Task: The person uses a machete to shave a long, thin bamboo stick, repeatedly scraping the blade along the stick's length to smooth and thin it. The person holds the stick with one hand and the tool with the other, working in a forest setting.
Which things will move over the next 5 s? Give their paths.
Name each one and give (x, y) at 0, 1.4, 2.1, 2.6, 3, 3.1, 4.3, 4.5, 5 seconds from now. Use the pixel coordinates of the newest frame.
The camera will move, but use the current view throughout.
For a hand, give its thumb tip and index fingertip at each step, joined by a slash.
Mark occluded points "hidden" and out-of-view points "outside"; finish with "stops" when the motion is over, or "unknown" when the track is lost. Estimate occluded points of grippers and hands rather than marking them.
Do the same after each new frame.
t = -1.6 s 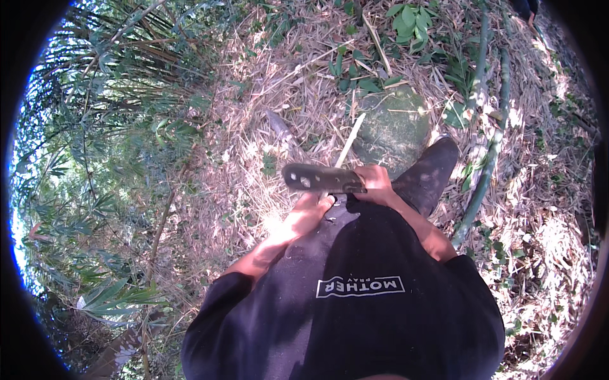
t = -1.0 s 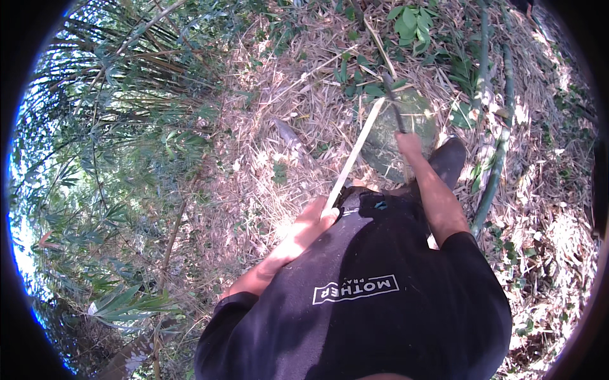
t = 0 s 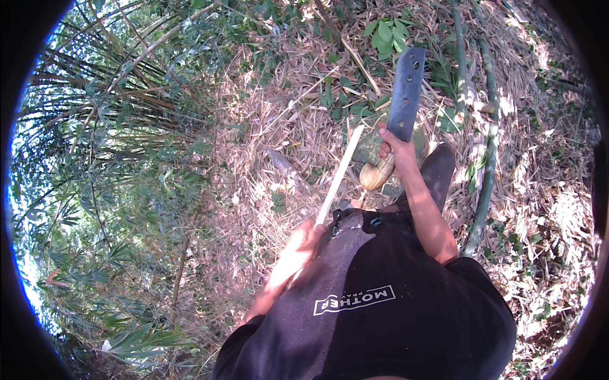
black machete with holes and wooden handle: (401, 122) (388, 154) (440, 181) (456, 209) (441, 187) (438, 185) (345, 191) (346, 185) (358, 182)
long thin bamboo stick: (330, 197) (237, 167) (344, 128) (373, 132) (366, 143) (366, 145) (359, 170) (361, 166) (362, 166)
left hand: (323, 225)/(324, 236) (255, 182)/(262, 184) (351, 128)/(351, 128) (372, 131)/(374, 129) (352, 150)/(349, 146) (352, 152)/(349, 148) (342, 194)/(341, 194) (342, 191)/(341, 188) (340, 192)/(339, 187)
right hand: (381, 130)/(378, 128) (380, 169)/(380, 170) (428, 185)/(426, 189) (445, 209)/(439, 208) (427, 196)/(424, 200) (425, 195)/(423, 199) (365, 201)/(367, 194) (366, 201)/(369, 196) (373, 189)/(377, 187)

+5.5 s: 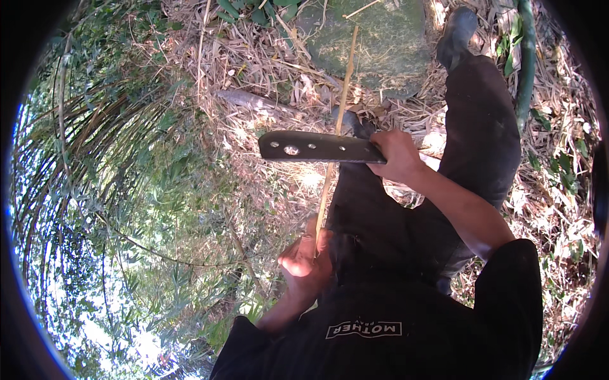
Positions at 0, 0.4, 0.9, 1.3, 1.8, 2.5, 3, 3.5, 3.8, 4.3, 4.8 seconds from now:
black machete with holes and wooden handle: (338, 149) (341, 131) (324, 175) (331, 149) (326, 136) (317, 192) (332, 93) (351, 65) (354, 58) (300, 150) (305, 179)
long thin bamboo stick: (337, 133) (342, 143) (328, 143) (324, 132) (314, 153) (333, 144) (329, 143) (342, 140) (324, 135) (309, 124) (322, 142)
left hand: (319, 233)/(316, 217) (333, 234)/(325, 220) (316, 230)/(313, 218) (307, 227)/(306, 217) (298, 228)/(305, 224) (312, 221)/(307, 198) (310, 222)/(305, 201) (322, 221)/(316, 200) (295, 214)/(290, 196) (275, 200)/(269, 186) (298, 218)/(295, 207)
right hand: (371, 163)/(376, 150) (377, 156)/(385, 144) (362, 169)/(368, 156) (363, 151)/(370, 137) (376, 154)/(382, 139) (370, 168)/(375, 150) (373, 115)/(380, 106) (380, 91)/(388, 87) (381, 86)/(392, 85) (356, 156)/(363, 141) (358, 166)/(364, 155)

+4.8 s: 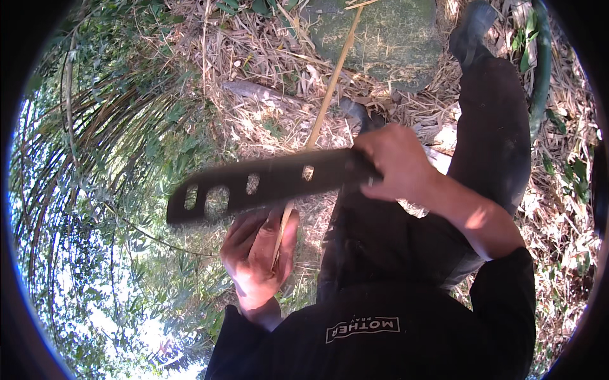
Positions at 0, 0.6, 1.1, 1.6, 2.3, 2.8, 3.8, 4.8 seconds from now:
black machete with holes and wooden handle: (300, 176) (300, 169) (355, 62) (391, 45) (330, 71) (340, 59) (332, 55) (365, 35)
long thin bamboo stick: (313, 137) (319, 131) (318, 134) (322, 129) (308, 129) (303, 126) (269, 107) (274, 96)
left hand: (284, 220)/(281, 208) (296, 216)/(291, 205) (299, 216)/(301, 211) (294, 213)/(295, 205) (286, 210)/(284, 204) (276, 207)/(275, 202) (216, 184)/(222, 170) (213, 191)/(220, 174)
right hand: (358, 164)/(366, 151) (351, 163)/(359, 149) (375, 88)/(383, 88) (397, 70)/(407, 75) (366, 90)/(378, 85) (375, 80)/(389, 80) (369, 70)/(381, 66) (390, 53)/(403, 53)

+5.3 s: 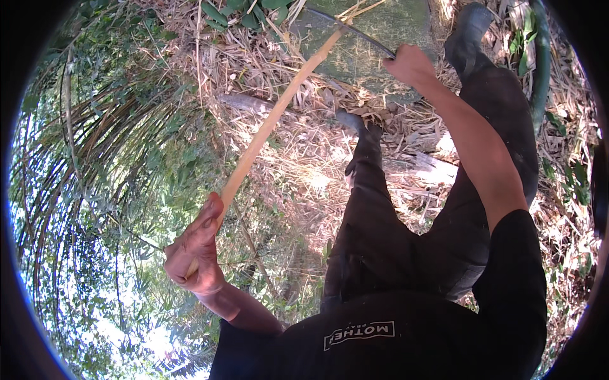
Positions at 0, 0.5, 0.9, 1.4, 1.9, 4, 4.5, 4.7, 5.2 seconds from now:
black machete with holes and wooden handle: (364, 37) (381, 42) (374, 51) (260, 156) (257, 147) (306, 54) (334, 28) (296, 50) (275, 59)
long thin bamboo stick: (260, 139) (250, 136) (243, 137) (239, 131) (255, 143) (163, 174) (163, 141) (163, 142) (176, 139)
left hand: (208, 238)/(214, 220) (170, 230)/(157, 200) (155, 256)/(159, 230) (127, 260)/(174, 251) (157, 271)/(200, 270) (71, 205)/(123, 211) (67, 193)/(121, 208) (70, 204)/(121, 214) (69, 225)/(130, 236)
right hand: (387, 61)/(401, 60) (390, 65)/(403, 70) (374, 79)/(387, 89) (319, 174)/(332, 154) (318, 168)/(327, 153) (342, 103)/(352, 91) (354, 61)/(365, 65) (341, 84)/(344, 81) (332, 86)/(340, 79)

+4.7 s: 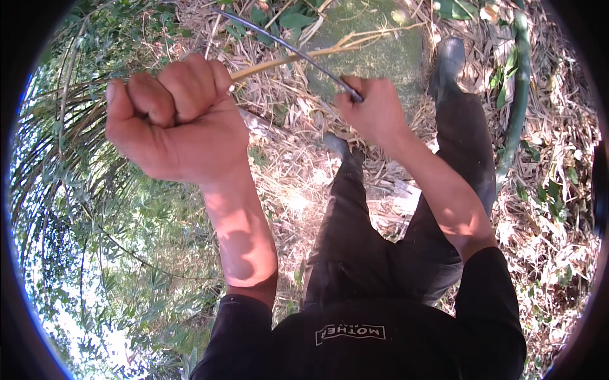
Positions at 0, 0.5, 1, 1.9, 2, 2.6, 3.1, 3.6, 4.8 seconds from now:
black machete with holes and wooden handle: (314, 64) (300, 65) (340, 51) (347, 69) (362, 68) (380, 79) (349, 68) (308, 103) (346, 75)
long thin bamboo stick: (243, 74) (260, 72) (241, 74) (227, 82) (228, 77) (232, 80) (236, 92) (270, 113) (252, 97)
left hand: (120, 92)/(165, 127) (122, 98)/(167, 149) (112, 102)/(148, 136) (115, 113)/(142, 146) (114, 107)/(140, 138) (112, 112)/(143, 141) (118, 136)/(152, 156) (171, 184)/(200, 199) (124, 149)/(161, 172)
right hand: (346, 96)/(348, 95) (342, 94)/(346, 91) (357, 81)/(359, 85) (360, 87)/(368, 87) (368, 92)/(376, 91) (385, 100)/(393, 101) (353, 96)/(360, 101) (351, 140)/(352, 135) (360, 99)/(367, 96)

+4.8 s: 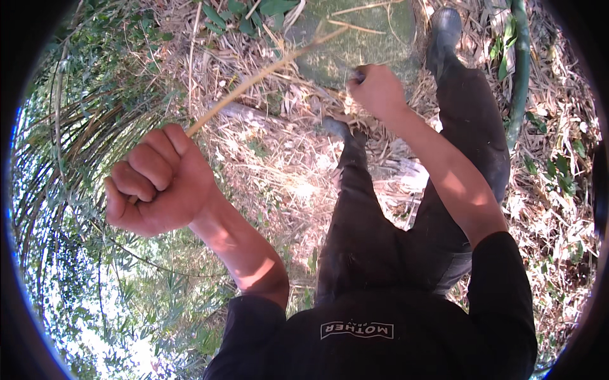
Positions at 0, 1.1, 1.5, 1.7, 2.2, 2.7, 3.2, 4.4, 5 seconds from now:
black machete with holes and wooden handle: (335, 58) (328, 61) (329, 60) (297, 111) (342, 60) (303, 79) (367, 54) (399, 93) (408, 122)
long thin bamboo stick: (226, 101) (261, 118) (251, 112) (251, 115) (247, 94) (245, 92) (246, 99) (226, 123) (190, 269)
left hand: (104, 185)/(146, 198) (162, 236)/(200, 227) (147, 213)/(179, 221) (143, 217)/(175, 227) (111, 195)/(159, 209) (105, 198)/(159, 207) (124, 202)/(160, 210) (175, 171)/(183, 165) (154, 284)/(159, 270)
right hand: (353, 82)/(360, 78) (357, 95)/(354, 85) (367, 94)/(365, 90) (358, 117)/(351, 105) (361, 84)/(365, 83) (349, 99)/(346, 89) (376, 75)/(379, 73) (405, 115)/(412, 105) (406, 132)/(407, 134)

